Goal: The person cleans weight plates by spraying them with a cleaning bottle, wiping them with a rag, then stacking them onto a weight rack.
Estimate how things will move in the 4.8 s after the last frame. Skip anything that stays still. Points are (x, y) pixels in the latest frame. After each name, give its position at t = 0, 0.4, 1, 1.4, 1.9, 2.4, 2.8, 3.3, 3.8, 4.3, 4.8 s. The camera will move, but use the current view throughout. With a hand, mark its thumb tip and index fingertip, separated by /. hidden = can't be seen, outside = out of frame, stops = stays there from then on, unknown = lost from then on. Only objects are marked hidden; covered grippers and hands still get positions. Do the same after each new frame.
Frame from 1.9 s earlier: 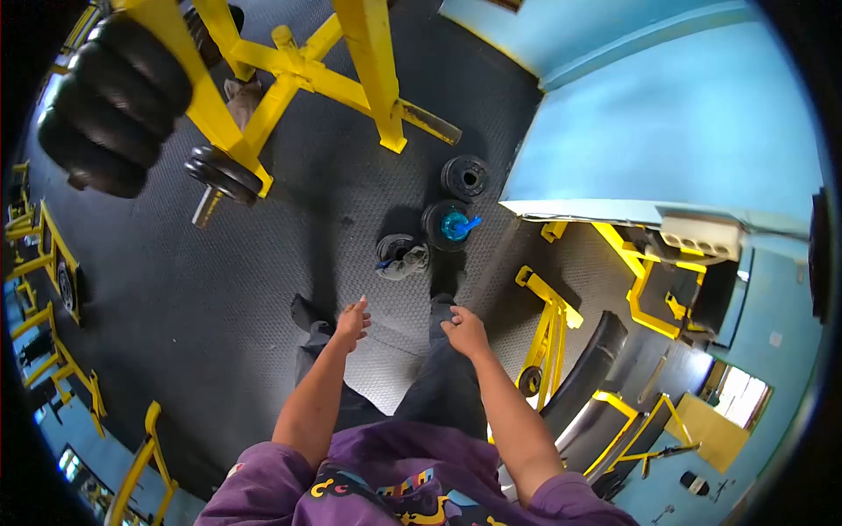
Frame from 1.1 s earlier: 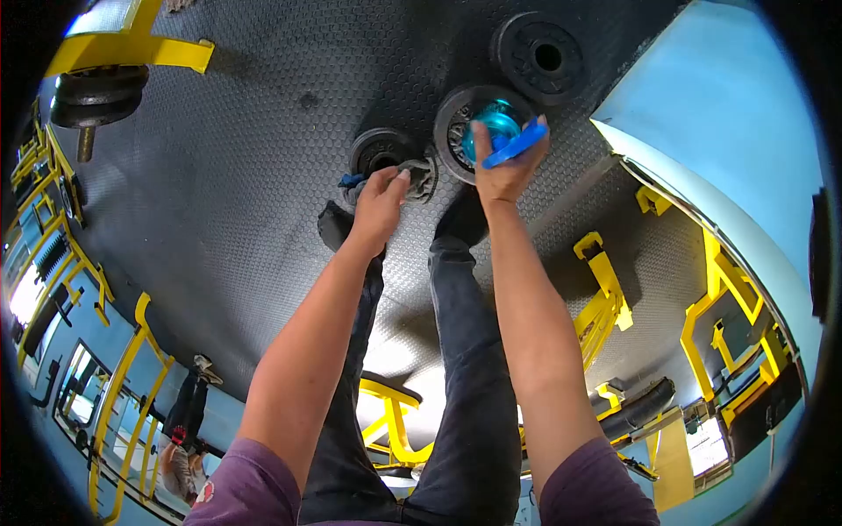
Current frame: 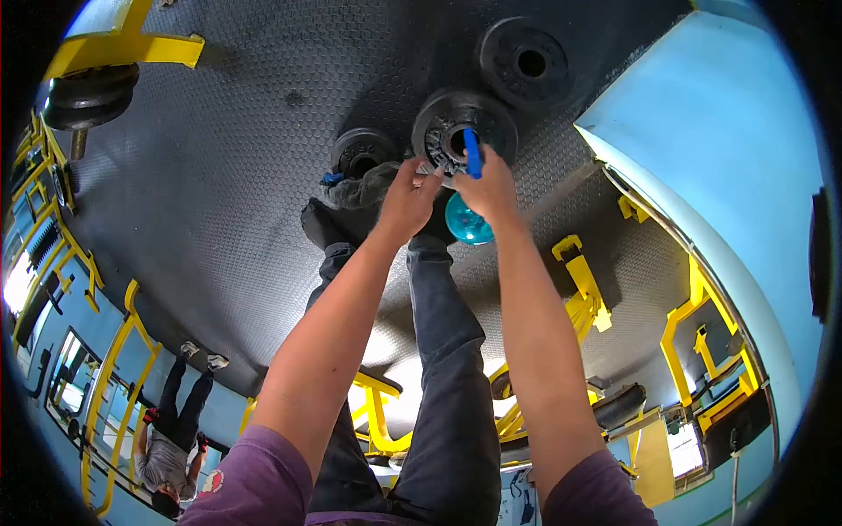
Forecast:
blue spray bottle: (470, 204) (441, 216) (306, 94) (320, 102) stops
dark gray rag with blue trim: (366, 188) (366, 188) (361, 178) (366, 193) (487, 115) (482, 157) (482, 138) (479, 150) (491, 178) (470, 199) (488, 211)
left hand: (440, 173)/(425, 162) (432, 177)/(421, 174) (298, 113)/(287, 91) (310, 114)/(299, 94) (363, 144)/(340, 119) (416, 150)/(403, 152) (416, 124)/(396, 129) (425, 109)/(414, 117) (410, 121)/(399, 128) (443, 132)/(416, 124) (465, 140)/(447, 126)
right hand: (459, 174)/(475, 152) (427, 204)/(452, 170) (324, 181)/(353, 140) (365, 194)/(372, 179) (470, 130)/(491, 107) (480, 181)/(483, 161) (480, 156)/(490, 121) (473, 154)/(491, 141) (476, 189)/(475, 179) (475, 191)/(478, 188) (502, 182)/(500, 184)

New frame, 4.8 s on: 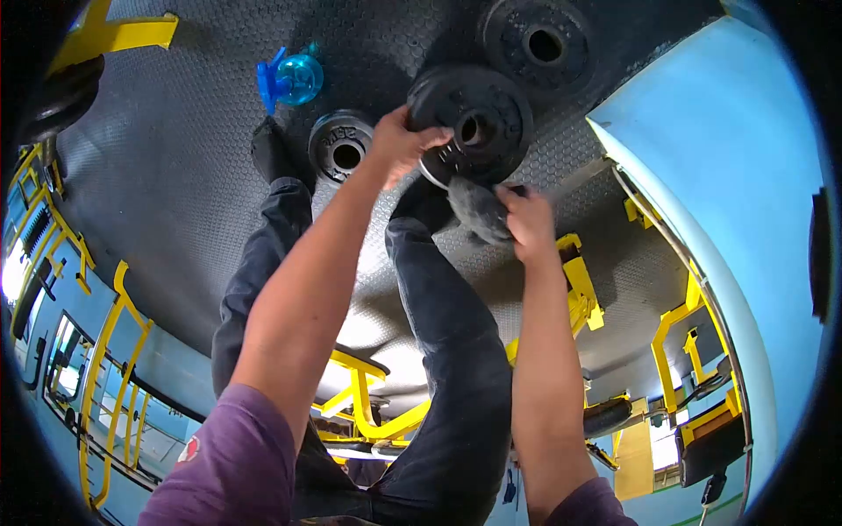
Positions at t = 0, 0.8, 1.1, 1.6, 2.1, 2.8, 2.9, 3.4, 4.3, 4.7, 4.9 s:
dark gray rag with blue trim: (482, 210) (383, 247) (357, 218) (481, 124) (471, 128) stops
black weight plate: (471, 128) (315, 238) (246, 224) (246, 205) (134, 444) hidden hidden hidden (44, 177) (48, 160) (52, 149)
left hand: (457, 135)/(437, 114) (293, 312)/(266, 273) (230, 299)/(204, 261) (235, 249)/(219, 223) (110, 477)/(86, 421) unknown
right hand: (499, 184)/(497, 185) (347, 312)/(347, 270) (286, 276)/(289, 229) (434, 134)/(483, 127) (170, 459)/(169, 374) unknown

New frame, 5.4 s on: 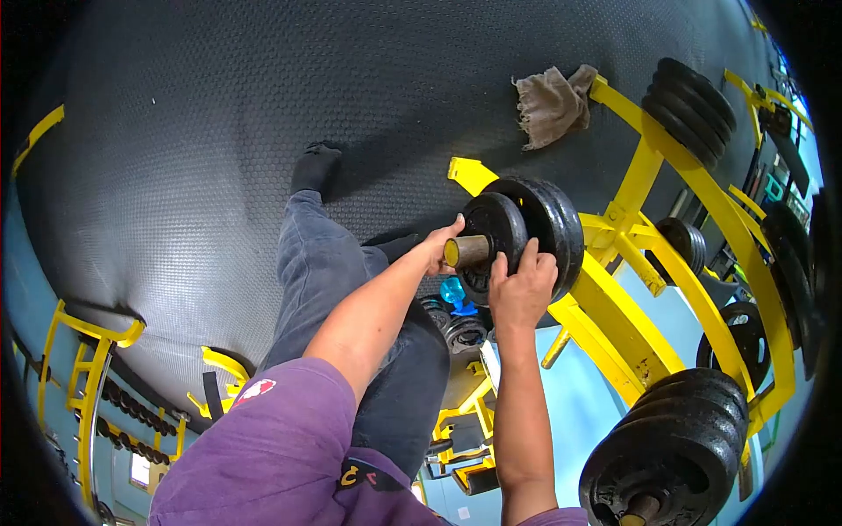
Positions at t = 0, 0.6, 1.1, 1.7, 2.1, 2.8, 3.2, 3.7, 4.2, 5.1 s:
blue spray bottle: (455, 292) (455, 292) (455, 292) (455, 292) (455, 292) (455, 292) (462, 300) (463, 298) (435, 351) (439, 350)
dark gray rag with blue trim: (462, 330) (462, 330) (462, 330) (462, 330) (462, 330) (462, 330) (462, 328) (430, 346) (429, 362) (434, 357)
left hand: (460, 216)/(469, 240) (462, 217)/(481, 240) (468, 406)/(447, 377) (446, 483)/(441, 459) (446, 473)/(441, 457) (444, 335)/(464, 313) (461, 326)/(481, 315) (465, 312)/(486, 312) (451, 366)/(457, 354) (456, 360)/(454, 353)
right hand: (503, 259)/(536, 239) (519, 254)/(548, 236) (503, 415)/(514, 401) (434, 495)/(433, 487) (430, 489)/(428, 481) (464, 374)/(473, 372) (464, 345)/(470, 346) (442, 359)/(441, 356) (441, 380)/(438, 376) (447, 376)/(444, 372)

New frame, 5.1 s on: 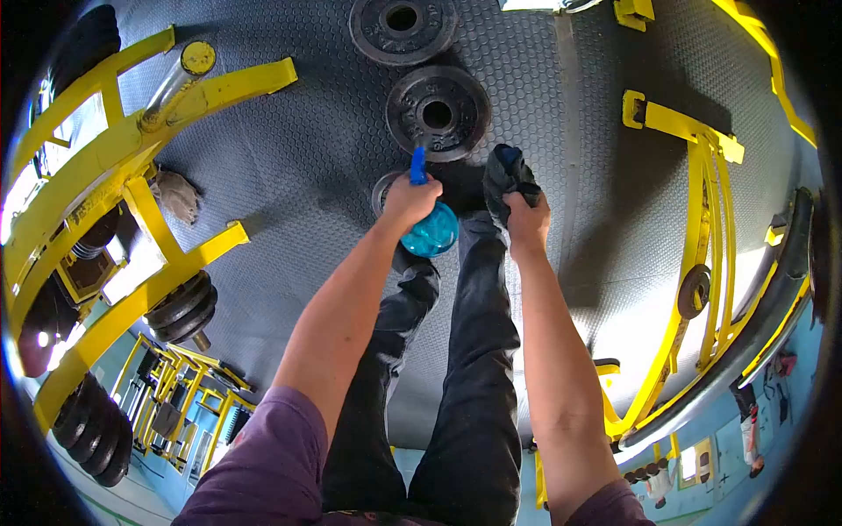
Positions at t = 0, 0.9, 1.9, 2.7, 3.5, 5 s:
blue spray bottle: (426, 217) (384, 161) (338, 155) stops
dark gray rag with blue trim: (509, 181) (451, 92) (411, 95) (386, 205) (496, 112) (383, 202)
black weight plate: (437, 114) (437, 114) (437, 114) (437, 114) (436, 114) (464, 220)
left hand: (437, 187)/(431, 184) (393, 151)/(367, 125) (359, 203)/(343, 199) (381, 214)/(371, 214) (405, 125)/(388, 113) (426, 217)/(422, 221)
right hand: (509, 194)/(516, 185) (419, 116)/(429, 80) (398, 121)/(407, 90) (404, 233)/(393, 216) (493, 129)/(505, 122) (490, 206)/(501, 191)

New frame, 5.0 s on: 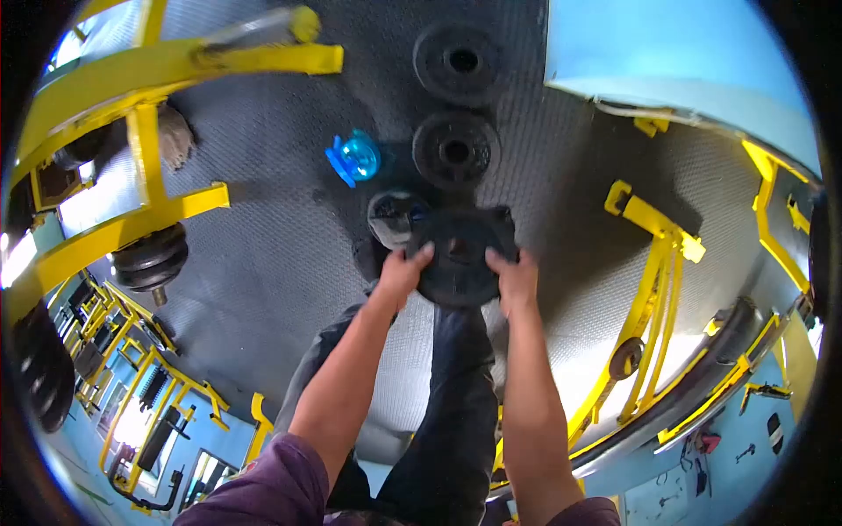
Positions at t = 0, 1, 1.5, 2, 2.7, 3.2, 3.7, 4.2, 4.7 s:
black weight plate: (459, 256) outside (171, 498) (145, 376) (154, 307) (159, 292) stops
left hand: (433, 246)/(422, 246) outside (149, 492)/(165, 466) (145, 371)/(161, 358) (160, 313)/(174, 298) (166, 298)/(182, 282) (165, 289)/(167, 279) (168, 286)/(173, 274) (152, 385)/(163, 375)

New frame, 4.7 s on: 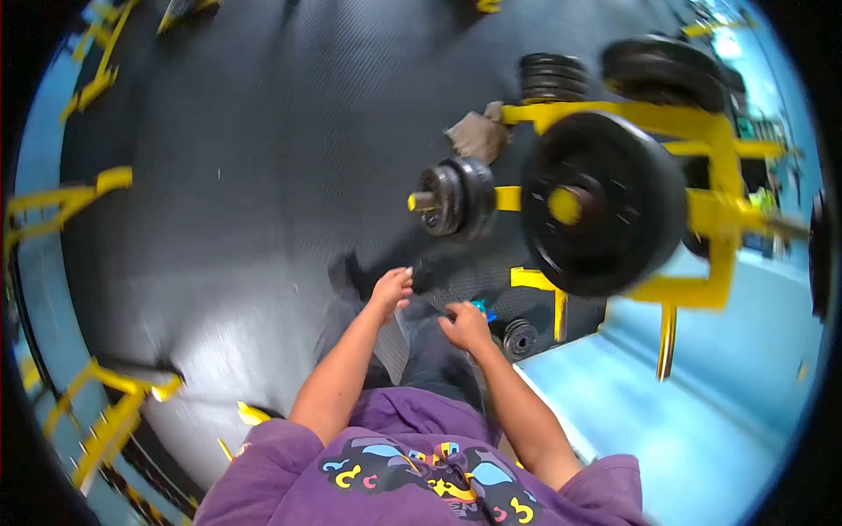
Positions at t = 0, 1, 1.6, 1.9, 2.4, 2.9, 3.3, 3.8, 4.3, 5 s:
blue spray bottle: (482, 310) (482, 310) (482, 310) (481, 315) (482, 373) (466, 381) (476, 367) (479, 376) (487, 314) (495, 324)
dark gray rag with blue trim: hidden (449, 345) (449, 345) (449, 345) (449, 345) (449, 345) (449, 345) (450, 351) (446, 357) (475, 365)
left hand: (411, 269)/(410, 271) (498, 429)/(489, 419) (494, 356)/(488, 336) (491, 327)/(489, 318) (497, 377)/(494, 372) (496, 373)/(483, 362) (498, 352)/(489, 344) (465, 361)/(470, 352) (460, 358)/(461, 353) (486, 365)/(484, 361)
right hand: (441, 320)/(449, 308) (470, 468)/(469, 465) (484, 391)/(487, 388) (480, 340)/(499, 333) (488, 375)/(498, 367) (479, 372)/(479, 371) (485, 359)/(487, 355) (481, 371)/(491, 367) (480, 312)/(496, 309) (491, 365)/(487, 364)

